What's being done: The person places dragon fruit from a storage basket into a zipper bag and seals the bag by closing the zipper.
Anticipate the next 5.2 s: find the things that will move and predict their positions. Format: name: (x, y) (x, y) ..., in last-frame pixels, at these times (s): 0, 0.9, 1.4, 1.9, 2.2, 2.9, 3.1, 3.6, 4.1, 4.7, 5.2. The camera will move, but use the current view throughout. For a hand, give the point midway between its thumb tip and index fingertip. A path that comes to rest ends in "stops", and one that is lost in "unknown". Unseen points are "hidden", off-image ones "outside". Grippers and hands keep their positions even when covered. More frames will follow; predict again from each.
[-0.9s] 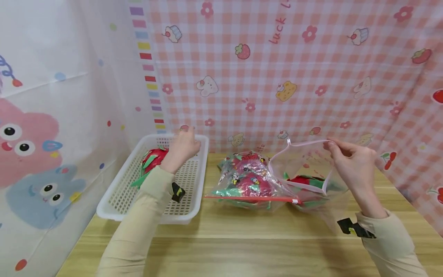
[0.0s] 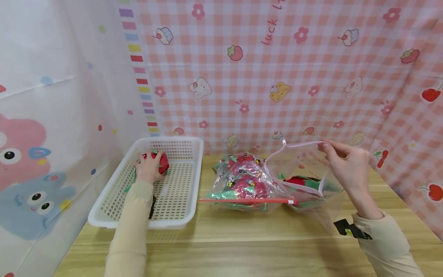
red dragon fruit with green leaves: (155, 163) (157, 162) (162, 151) (174, 142) (185, 142) (217, 142) (227, 143) (256, 144) (283, 153) (292, 169) (293, 171)
translucent bag with pink zipper: (305, 181) (306, 181) (306, 180) (306, 179) (306, 180) (306, 179) (306, 179) (307, 180) (311, 182) (317, 186) (318, 187)
left hand: (165, 163) (166, 162) (171, 151) (180, 142) (190, 142) (221, 144) (231, 145) (258, 145) (281, 155) (291, 161) (285, 155)

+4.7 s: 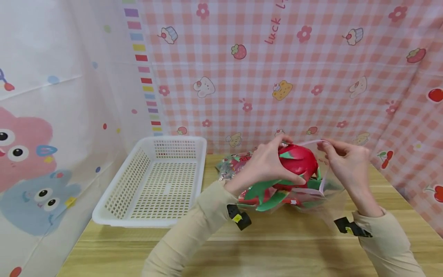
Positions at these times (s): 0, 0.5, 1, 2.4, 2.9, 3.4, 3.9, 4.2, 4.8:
red dragon fruit with green leaves: (296, 166) (296, 169) (299, 169) (300, 166) (301, 166) (302, 168) (308, 177) (309, 178) (319, 174)
translucent bag with pink zipper: (320, 185) (321, 185) (319, 186) (314, 181) (313, 180) (312, 169) (317, 175) (318, 176) (329, 173)
left hand: (294, 159) (288, 153) (284, 154) (289, 163) (285, 162) (296, 175) (286, 161) (290, 163) (288, 149)
right hand: (317, 140) (313, 143) (314, 143) (318, 144) (321, 140) (311, 136) (321, 136) (318, 137) (343, 153)

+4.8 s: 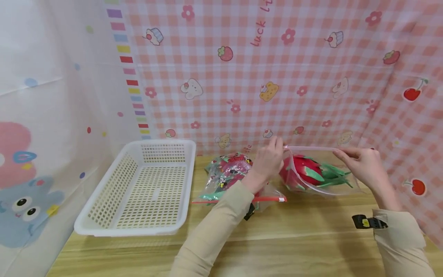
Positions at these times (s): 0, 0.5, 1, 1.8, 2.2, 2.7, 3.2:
red dragon fruit with green leaves: (307, 172) (303, 177) (292, 172) (288, 175) (289, 180) (294, 178) (294, 178)
translucent bag with pink zipper: (316, 171) (307, 176) (304, 169) (296, 171) (297, 177) (300, 176) (301, 177)
left hand: (277, 148) (277, 145) (258, 150) (256, 177) (259, 181) (266, 181) (268, 180)
right hand: (328, 151) (323, 190) (340, 169) (324, 190) (322, 197) (278, 184) (270, 184)

